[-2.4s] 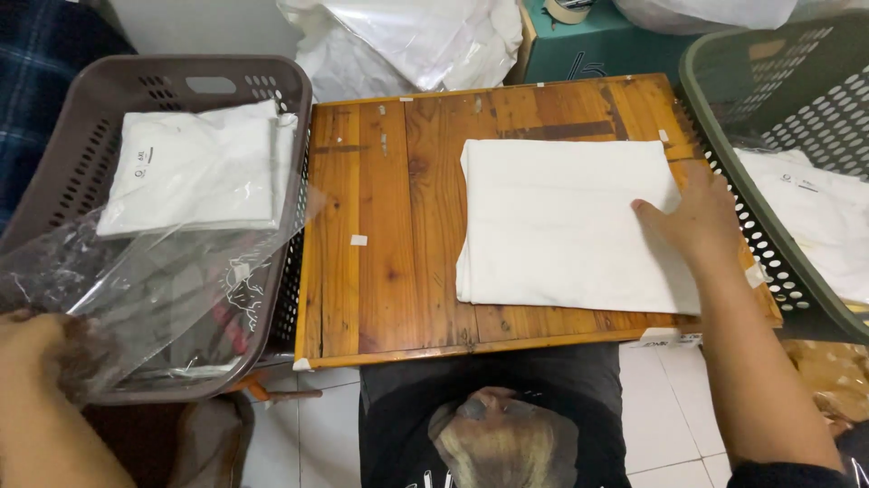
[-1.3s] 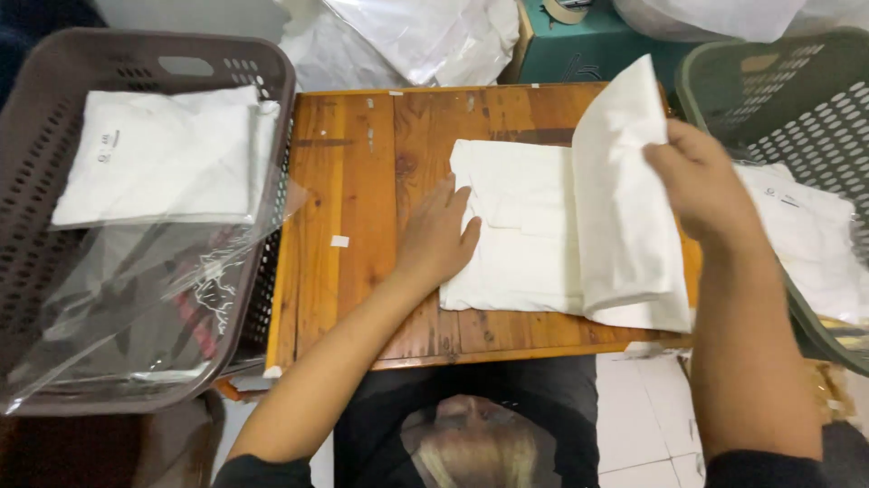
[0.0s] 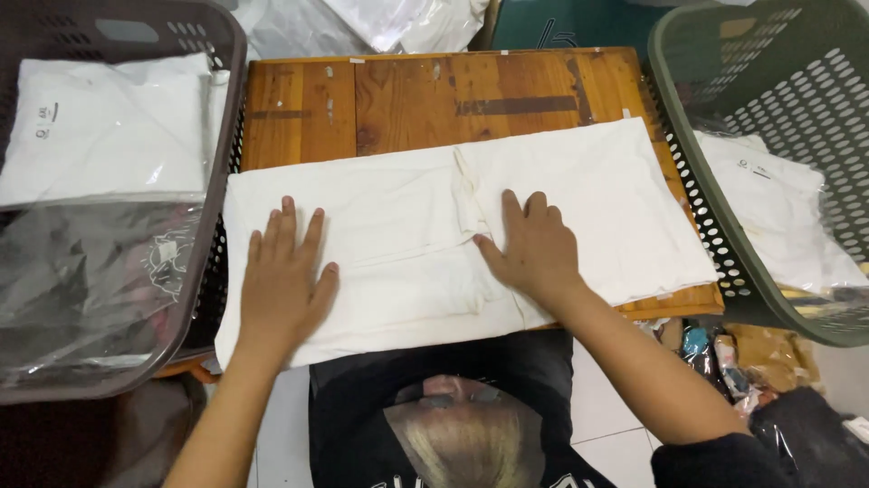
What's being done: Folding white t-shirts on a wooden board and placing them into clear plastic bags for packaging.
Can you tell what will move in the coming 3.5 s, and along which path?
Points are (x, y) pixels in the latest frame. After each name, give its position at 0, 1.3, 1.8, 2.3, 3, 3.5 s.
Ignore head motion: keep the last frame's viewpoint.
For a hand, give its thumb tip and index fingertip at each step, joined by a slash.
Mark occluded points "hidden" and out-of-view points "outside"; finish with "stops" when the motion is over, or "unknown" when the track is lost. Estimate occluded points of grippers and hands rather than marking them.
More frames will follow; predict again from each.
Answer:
white t-shirt: (455, 237) (452, 242) (516, 230) (490, 251) (476, 178) (462, 172)
left hand: (334, 266)/(319, 215) (355, 272)/(332, 228) (355, 271)/(337, 220) (355, 250)/(341, 197) (324, 168)/(335, 151) (302, 50)/(309, 42)
right hand: (478, 237)/(509, 198) (490, 204)/(496, 181) (787, 97)/(791, 92) (769, 180)/(782, 182) (605, 132)/(606, 101) (549, 144)/(539, 107)

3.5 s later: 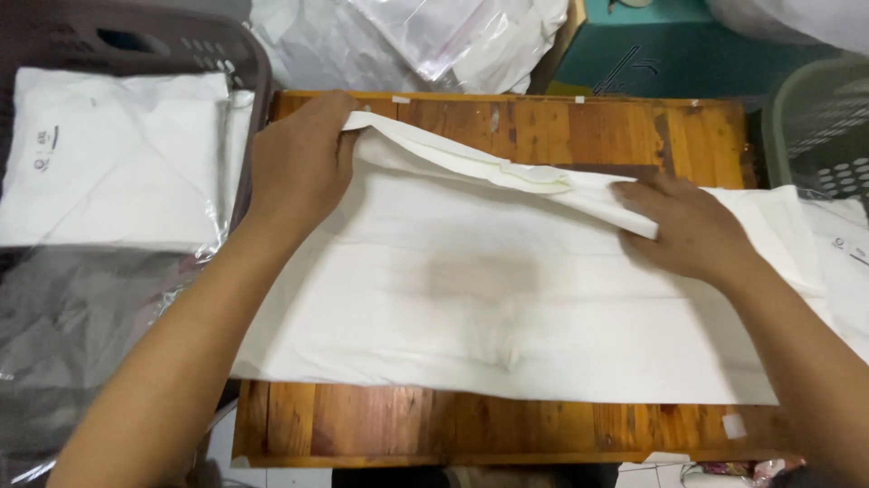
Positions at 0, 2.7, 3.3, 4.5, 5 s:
white t-shirt: (523, 278) (536, 354) (528, 379) outside outside
left hand: (345, 131)/(354, 119) outside outside outside outside
right hand: (627, 238)/(620, 186) outside/(821, 486) outside outside outside

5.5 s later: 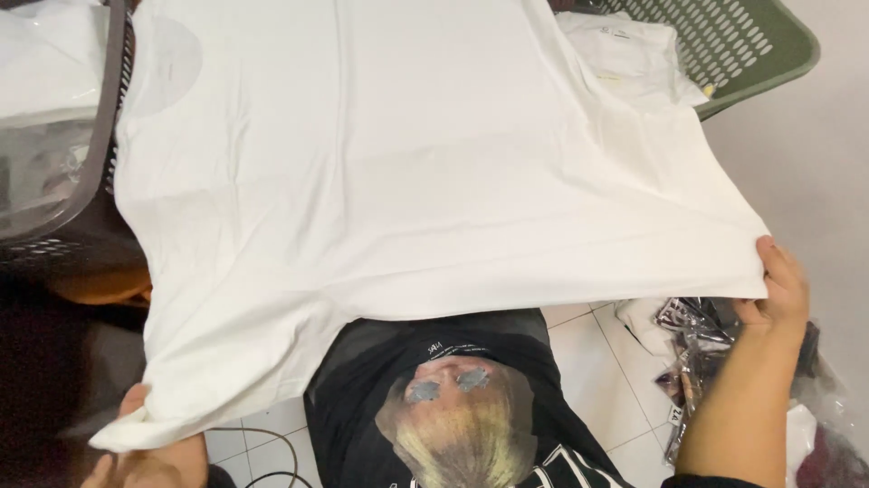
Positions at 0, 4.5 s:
white t-shirt: (401, 169) (345, 47)
right hand: (765, 242)/(748, 240) (583, 27)/(594, 56)

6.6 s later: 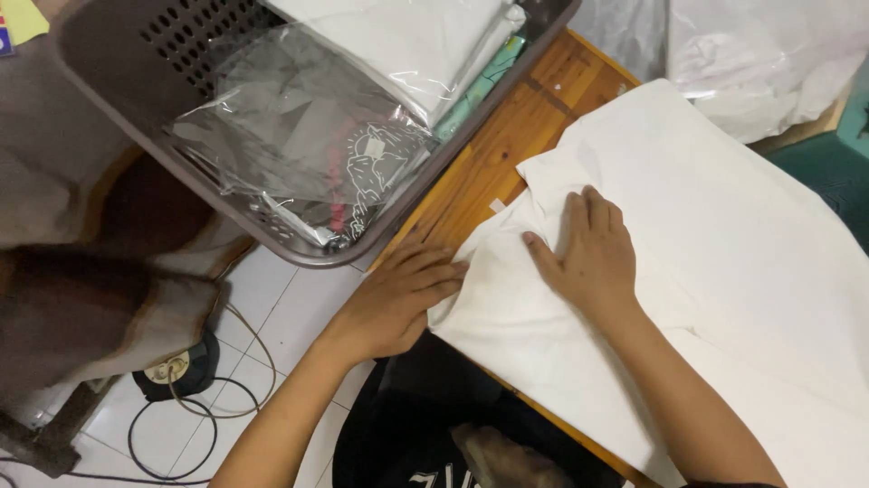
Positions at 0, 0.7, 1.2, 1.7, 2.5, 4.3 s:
white t-shirt: (693, 298) (658, 259) (678, 257) (671, 262) (678, 257) (726, 319)
left hand: (429, 296)/(464, 287) (435, 287)/(437, 264) (453, 260)/(448, 232) (455, 239)/(445, 226) (452, 245)/(441, 238) (559, 283)/(559, 255)

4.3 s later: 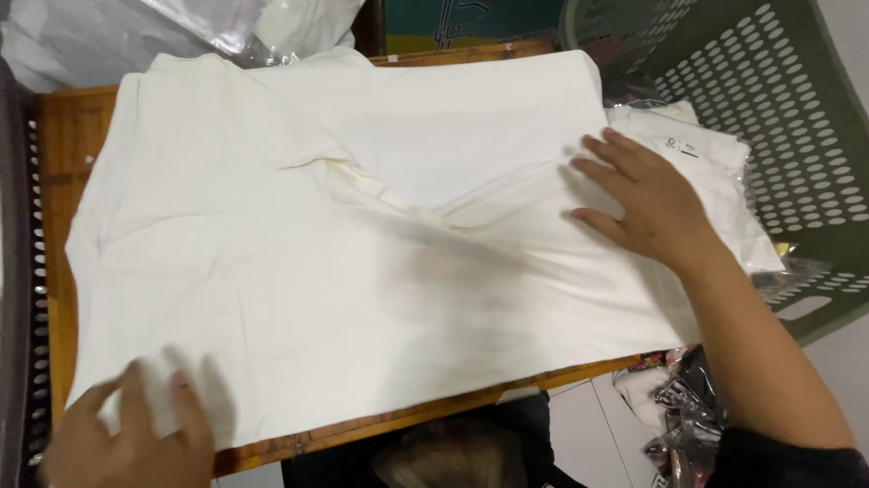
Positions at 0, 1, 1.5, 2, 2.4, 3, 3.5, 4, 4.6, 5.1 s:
white t-shirt: (367, 244) (367, 234) (375, 231) (376, 234) (366, 226) (369, 250) (394, 287) (399, 278) (408, 319) (406, 309)
left hand: (198, 359)/(154, 346) (213, 365)/(165, 323) (222, 368)/(219, 353) (212, 360)/(169, 318) (214, 357)/(153, 315) (174, 411)/(118, 412) (177, 445)/(108, 397) outside/(170, 452) outside/(192, 457) (376, 416)/(339, 355)
right hand: (578, 216)/(577, 167) (625, 155)/(608, 147) (668, 81)/(655, 78) (645, 123)/(638, 123) (679, 209)/(688, 255) (674, 311)/(680, 276) (793, 287)/(801, 291) (768, 318)/(754, 303) (729, 333)/(736, 312) (623, 382)/(631, 333)

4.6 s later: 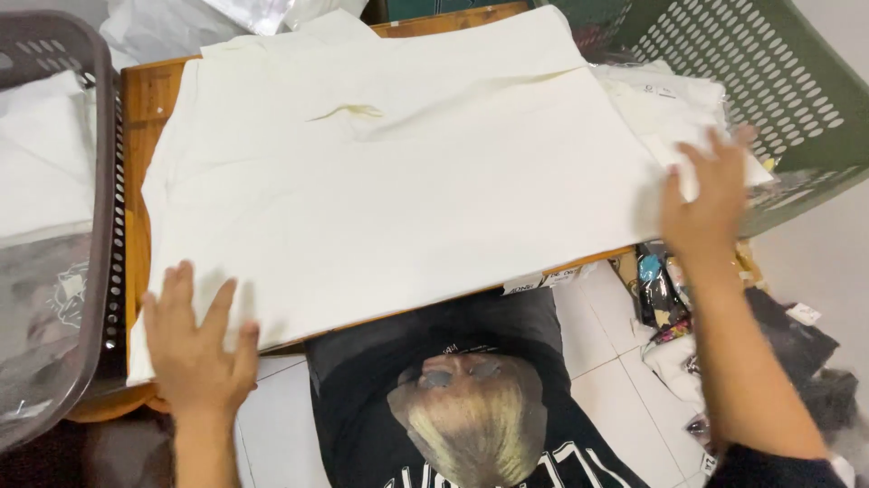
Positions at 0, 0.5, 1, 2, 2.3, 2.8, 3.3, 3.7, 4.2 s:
left hand: (249, 320)/(232, 284) (380, 264)/(348, 225) (375, 293)/(343, 242) (183, 342)/(145, 303) (242, 232)/(216, 224) (306, 94)/(294, 61) (284, 94)/(279, 76) (243, 115)/(208, 95) (273, 309)/(243, 297)
right hand: (678, 171)/(679, 148) (602, 248)/(605, 207) (466, 250)/(445, 214) (643, 149)/(634, 139) (633, 95)/(628, 76) (599, 58)/(584, 58) (629, 67)/(639, 62) (670, 74)/(669, 66) (722, 125)/(730, 141)

